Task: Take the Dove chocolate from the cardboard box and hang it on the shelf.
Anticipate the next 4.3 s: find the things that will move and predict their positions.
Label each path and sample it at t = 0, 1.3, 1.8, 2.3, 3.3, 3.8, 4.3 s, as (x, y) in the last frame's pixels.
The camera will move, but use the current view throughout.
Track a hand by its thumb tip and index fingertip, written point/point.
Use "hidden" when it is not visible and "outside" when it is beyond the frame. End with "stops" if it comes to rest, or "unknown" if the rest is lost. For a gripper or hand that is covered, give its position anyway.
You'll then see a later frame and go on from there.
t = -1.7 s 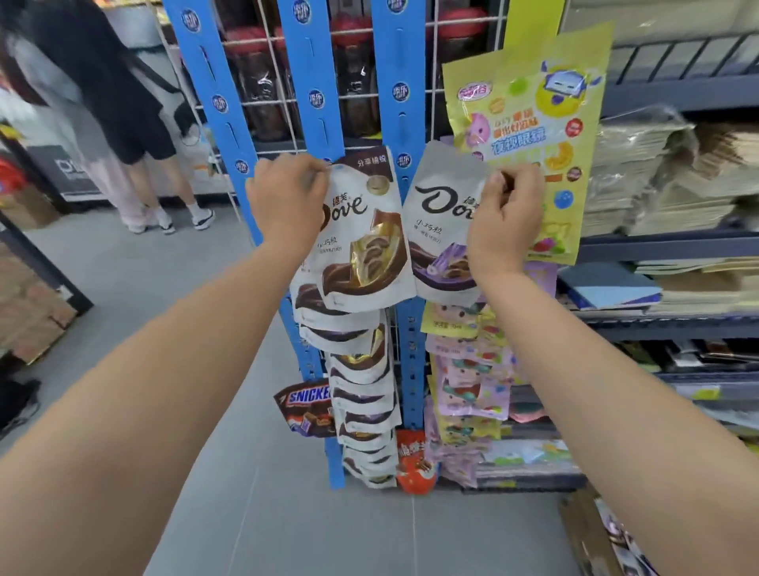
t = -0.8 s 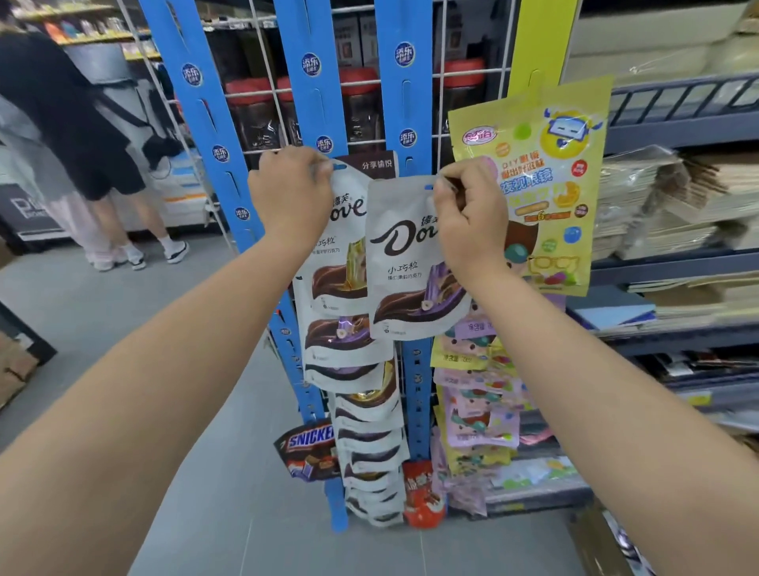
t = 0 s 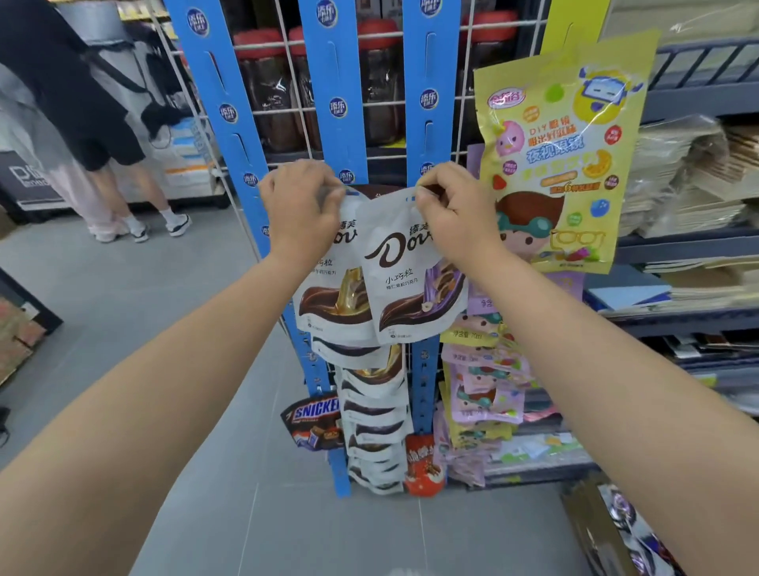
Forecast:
white and purple Dove chocolate bag: (412, 266) (381, 246) (362, 222) (366, 227) (335, 230) (344, 253) (344, 253)
left hand: (333, 188)/(335, 190) (364, 178)/(367, 178) (337, 156)/(334, 123) (348, 170)/(342, 152) (323, 146)/(322, 136) (384, 216)/(380, 205) (655, 401)/(642, 397)
right hand: (424, 190)/(418, 199) (363, 161)/(362, 167) (373, 131)/(375, 135) (378, 138)/(378, 139) (368, 154)/(383, 159) (413, 208)/(421, 196) (706, 453)/(701, 465)

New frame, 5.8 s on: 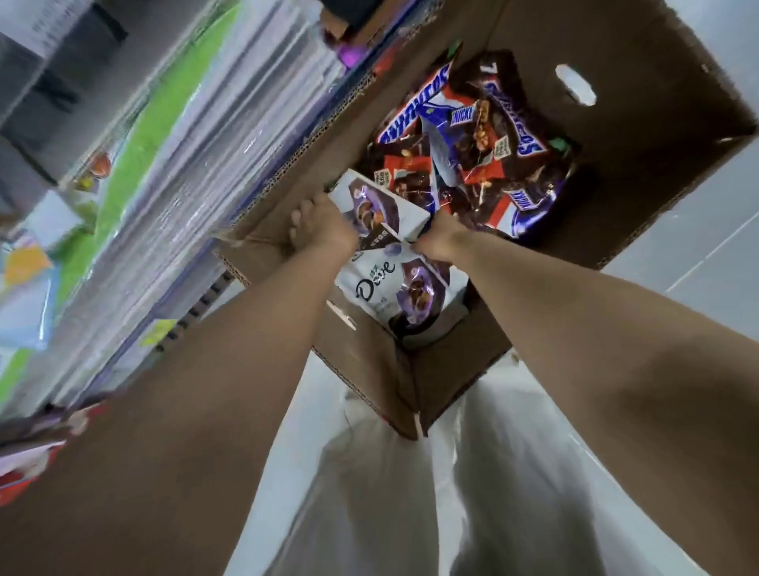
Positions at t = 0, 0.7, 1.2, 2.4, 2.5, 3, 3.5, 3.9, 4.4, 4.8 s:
white and purple Dove chocolate bag: (374, 211) (374, 227) hidden hidden hidden hidden hidden hidden hidden hidden
white and purple Dove chocolate bag: (403, 285) (432, 255) hidden hidden hidden hidden hidden hidden hidden hidden
left hand: (347, 219)/(320, 201) (348, 211)/(344, 198) unknown
right hand: (417, 239)/(421, 243) (444, 247)/(464, 245) unknown

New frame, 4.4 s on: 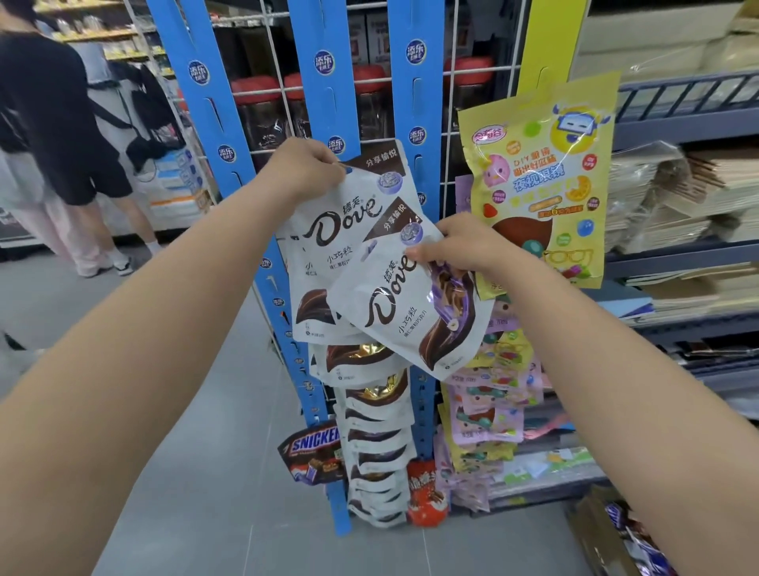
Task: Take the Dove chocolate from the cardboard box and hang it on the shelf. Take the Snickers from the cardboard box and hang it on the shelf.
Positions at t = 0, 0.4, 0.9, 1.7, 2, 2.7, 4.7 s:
white and purple Dove chocolate bag: (350, 214) (351, 223) (317, 265) (346, 311) stops
white and purple Dove chocolate bag: (412, 291) (409, 298) (408, 281) (360, 176) (359, 176) (341, 217) hidden
left hand: (341, 165)/(341, 174) (342, 173)/(331, 189) (336, 192)/(310, 177) (335, 77)/(321, 86) (307, 82)/(316, 101) (299, 132)/(283, 98) (629, 529)/(622, 525)
right hand: (403, 251)/(424, 256) (398, 261)/(425, 264) (388, 245)/(414, 248) (376, 117)/(402, 139) (371, 118)/(398, 138) (357, 182)/(389, 198) (698, 546)/(692, 547)

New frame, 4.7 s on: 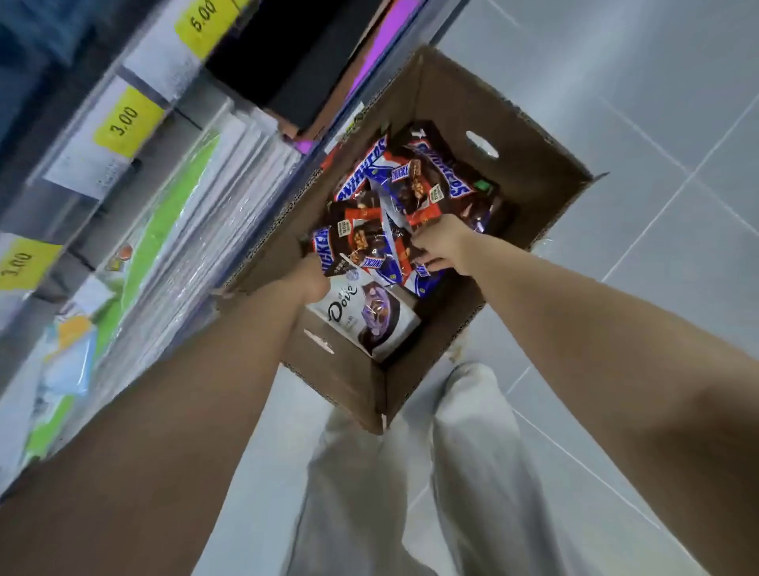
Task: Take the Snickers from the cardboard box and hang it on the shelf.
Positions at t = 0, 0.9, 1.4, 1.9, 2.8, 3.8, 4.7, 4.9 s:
white and purple Dove chocolate bag: (365, 312) (330, 300) hidden hidden hidden hidden hidden hidden
left hand: (328, 281)/(324, 273) (303, 258)/(307, 257) unknown
right hand: (414, 241)/(413, 238) (406, 204)/(406, 210) unknown

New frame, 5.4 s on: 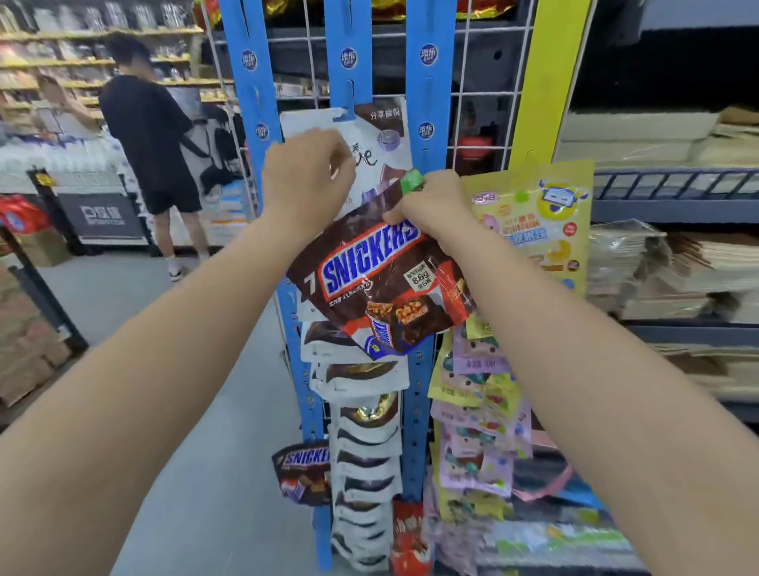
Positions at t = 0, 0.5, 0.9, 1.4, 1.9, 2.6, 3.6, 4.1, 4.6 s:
brown Snickers bag: (382, 271) (305, 392) (286, 439) (322, 451) (325, 447) (325, 455) (302, 446) stops
left hand: (349, 155)/(342, 153) (267, 353)/(272, 350) (271, 396)/(267, 396) (303, 415)/(307, 402) (307, 408)/(308, 419) (301, 421)/(299, 420) outside outside outside
right hand: (378, 222)/(398, 212) (294, 347)/(313, 348) (290, 402)/(299, 402) (337, 418)/(337, 435) (342, 414)/(338, 426) (343, 419)/(349, 427) outside outside outside

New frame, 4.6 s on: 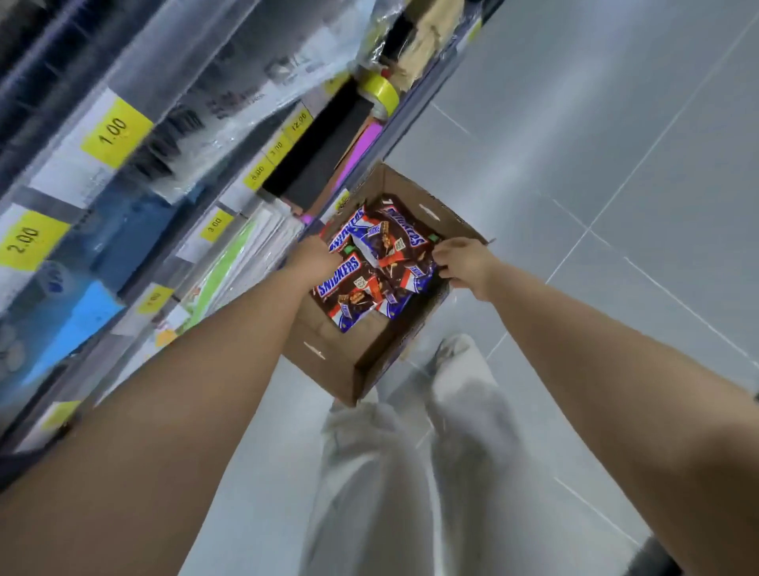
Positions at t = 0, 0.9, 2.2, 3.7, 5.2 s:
brown Snickers bag: (389, 235) (386, 236) hidden hidden outside
left hand: (334, 259)/(329, 270) (346, 274)/(324, 290) unknown
right hand: (437, 255)/(434, 253) (398, 232)/(394, 244) unknown

